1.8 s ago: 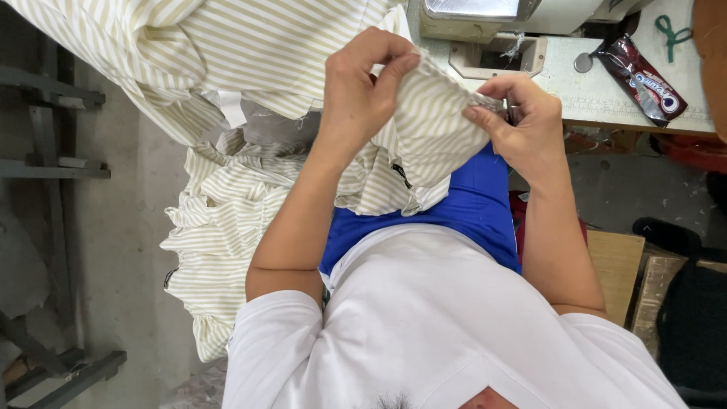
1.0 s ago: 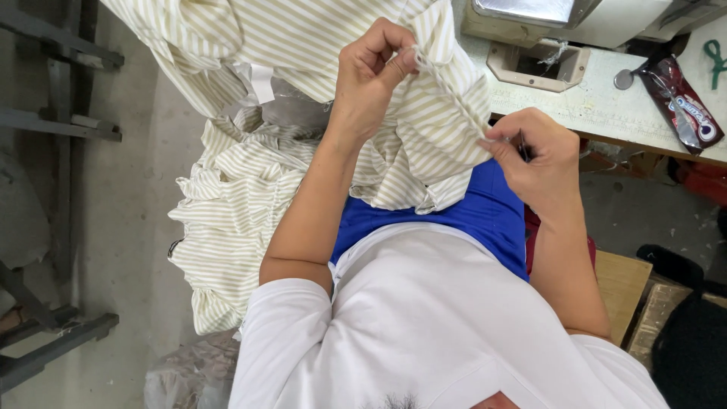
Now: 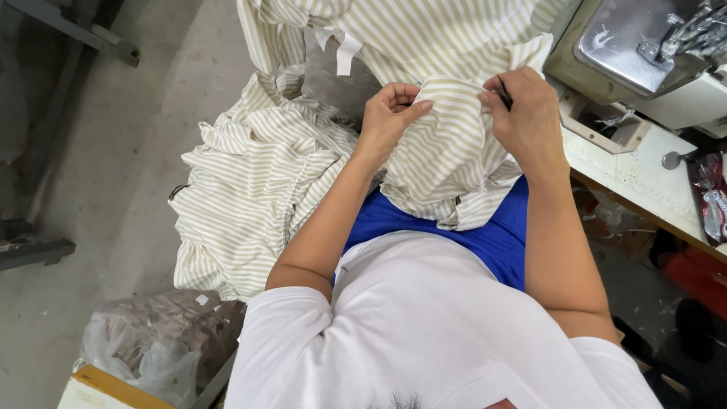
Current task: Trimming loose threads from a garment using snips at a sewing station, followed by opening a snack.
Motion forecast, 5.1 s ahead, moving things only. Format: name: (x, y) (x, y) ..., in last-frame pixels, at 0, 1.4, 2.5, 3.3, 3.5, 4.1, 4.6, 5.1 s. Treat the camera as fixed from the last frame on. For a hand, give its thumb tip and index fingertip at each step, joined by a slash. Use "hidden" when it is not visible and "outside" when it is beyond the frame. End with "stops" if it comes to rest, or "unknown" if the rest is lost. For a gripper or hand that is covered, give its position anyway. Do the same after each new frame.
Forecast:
beige and white striped garment: (449, 148) (542, 181) (525, 160) (540, 179) (543, 178) (539, 182) (533, 176) (537, 166)
black thread snips with blue handle: (505, 99) (606, 238) (606, 211) (603, 213) (605, 218) (590, 226) (579, 227) (589, 226)
left hand: (432, 105)/(419, 94) (563, 144)/(550, 136) (516, 193)/(500, 178) (568, 152)/(553, 147) (569, 146)/(552, 144) (570, 147)/(549, 147) (562, 132)/(543, 130) (559, 110)/(540, 94)
right hand: (485, 95)/(490, 90) (570, 204)/(576, 217) (584, 177)/(579, 187) (575, 183)/(576, 192) (568, 189)/(573, 196) (553, 197)/(558, 212) (544, 201)/(553, 212) (556, 195)/(560, 202)

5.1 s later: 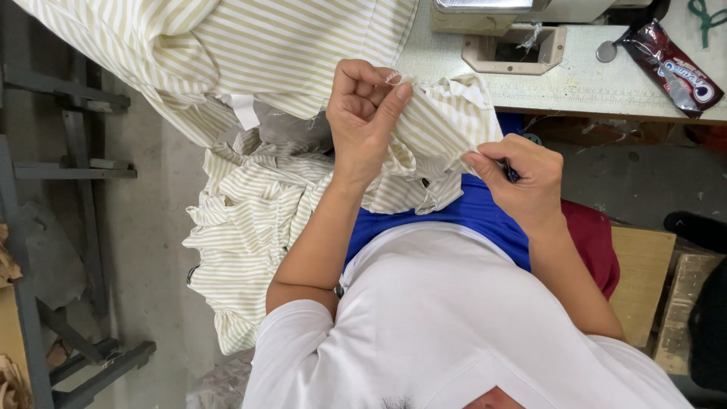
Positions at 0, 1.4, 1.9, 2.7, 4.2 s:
beige and white striped garment: (426, 142) (454, 152) (450, 155) (438, 147) (452, 162)
black thread snips with blue handle: (510, 172) (543, 116) (531, 111) (510, 125) (529, 118)
left hand: (407, 89)/(382, 83) (482, 84)/(469, 81) (480, 90)/(482, 88) (452, 66)/(440, 51) (480, 101)/(474, 91)
right hand: (466, 155)/(475, 160) (496, 104)/(504, 80) (493, 91)/(498, 96) (467, 118)/(477, 122) (490, 98)/(493, 99)

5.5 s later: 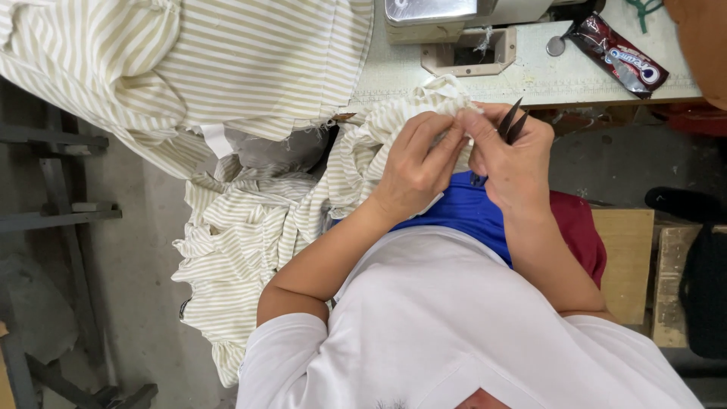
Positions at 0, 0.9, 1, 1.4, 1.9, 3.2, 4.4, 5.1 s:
beige and white striped garment: (375, 148) (415, 157) (410, 153) (414, 138) (374, 103) (412, 74) (412, 67) (409, 63)
black thread snips with blue handle: (505, 132) (556, 143) (555, 139) (561, 120) (468, 84) (492, 63) (486, 67) (483, 64)
left hand: (461, 131)/(463, 119) (448, 104)/(427, 107) (434, 91)/(416, 94) (413, 58)/(398, 63) outside unknown
right hand: (468, 115)/(466, 113) (511, 130)/(517, 128) (510, 126)/(518, 122) (514, 107)/(521, 102) (447, 70)/(450, 79) (472, 41)/(471, 53) (464, 46)/(466, 54) (468, 38)/(464, 42)

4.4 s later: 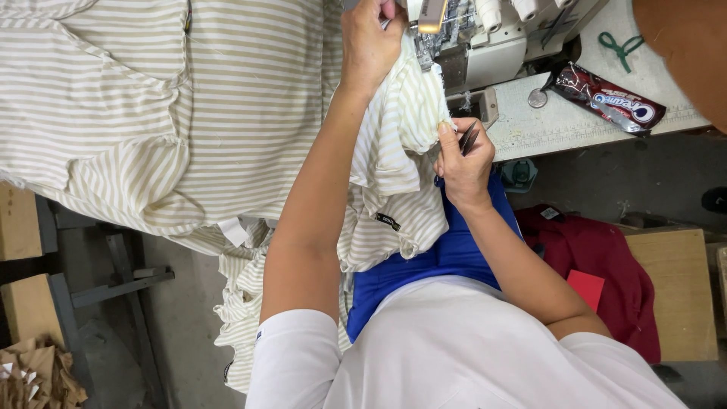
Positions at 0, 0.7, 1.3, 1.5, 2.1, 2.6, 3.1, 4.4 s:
beige and white striped garment: (398, 148) (395, 144) (370, 131) (346, 137) (342, 131) (339, 126) stops
black thread snips with blue handle: (467, 141) (466, 135) (465, 133) (467, 135) (469, 135) (466, 128) (464, 121) (473, 121)
left hand: (396, 16)/(390, 23) (370, 135)/(340, 111) (328, 81)/(313, 62) (431, 123)/(439, 111) (421, 117)/(440, 100) (414, 113)/(438, 96) (410, 114)/(435, 93) (434, 123)/(439, 106)
right hand: (442, 126)/(446, 131) (446, 116)/(444, 117) (442, 118)/(444, 123) (444, 118)/(444, 125) (445, 120)/(445, 127) (443, 117)/(443, 125) (440, 107)/(440, 115) (448, 113)/(439, 118)

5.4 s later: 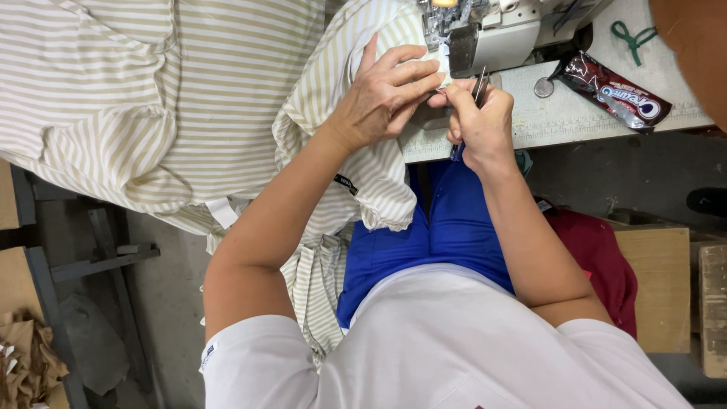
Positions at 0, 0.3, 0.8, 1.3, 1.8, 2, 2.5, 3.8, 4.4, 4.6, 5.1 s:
beige and white striped garment: (327, 102) (324, 104) (322, 107) (326, 107) (328, 111) (326, 109) (325, 107) (316, 107) (315, 102) stops
black thread snips with blue handle: (477, 93) (474, 95) (471, 95) (475, 96) (475, 91) (475, 93) (474, 86) (474, 71) (475, 64) stops
left hand: (425, 97)/(441, 79) (424, 98)/(441, 78) (428, 92)/(439, 79) (440, 88)/(439, 79) (435, 85)/(436, 81) (438, 85)/(437, 80) (433, 81)/(438, 80) (419, 64)/(425, 67) (414, 63)/(425, 64) (416, 59)/(423, 62) (414, 55)/(421, 60)
right hand: (448, 86)/(442, 97) (442, 88)/(434, 102) (443, 90)/(443, 98) (443, 92)/(441, 106) (444, 80)/(437, 107) (446, 82)/(439, 103) (446, 84)/(440, 98) (445, 59)/(461, 81) (443, 57)/(463, 79) (443, 53)/(464, 79) (444, 51)/(462, 73)

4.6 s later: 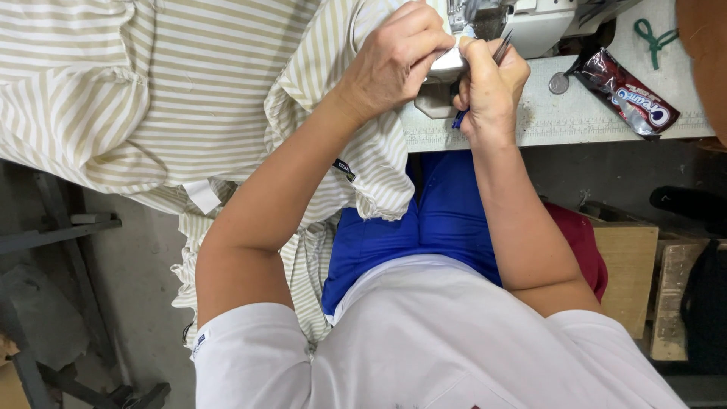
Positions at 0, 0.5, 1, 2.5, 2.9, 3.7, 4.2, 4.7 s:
beige and white striped garment: (316, 82) (312, 82) (311, 80) (315, 73) (315, 72) (312, 73) (310, 69) (312, 66)
black thread snips with blue handle: (499, 53) (499, 49) (499, 49) (499, 49) (507, 53) (497, 76) (475, 82) (477, 89)
left hand: (439, 44)/(447, 49) (438, 39)/(444, 46) (439, 35)/(431, 48) (439, 29)/(429, 44) (436, 30)/(426, 43) (434, 26)/(432, 41) stops
right hand: (464, 39)/(484, 71) (465, 36)/(482, 63) (465, 32)/(480, 63) (466, 31)/(478, 62) (475, 35)/(486, 63) (493, 45)/(479, 34) (483, 52)/(461, 36) (490, 61)/(464, 39)

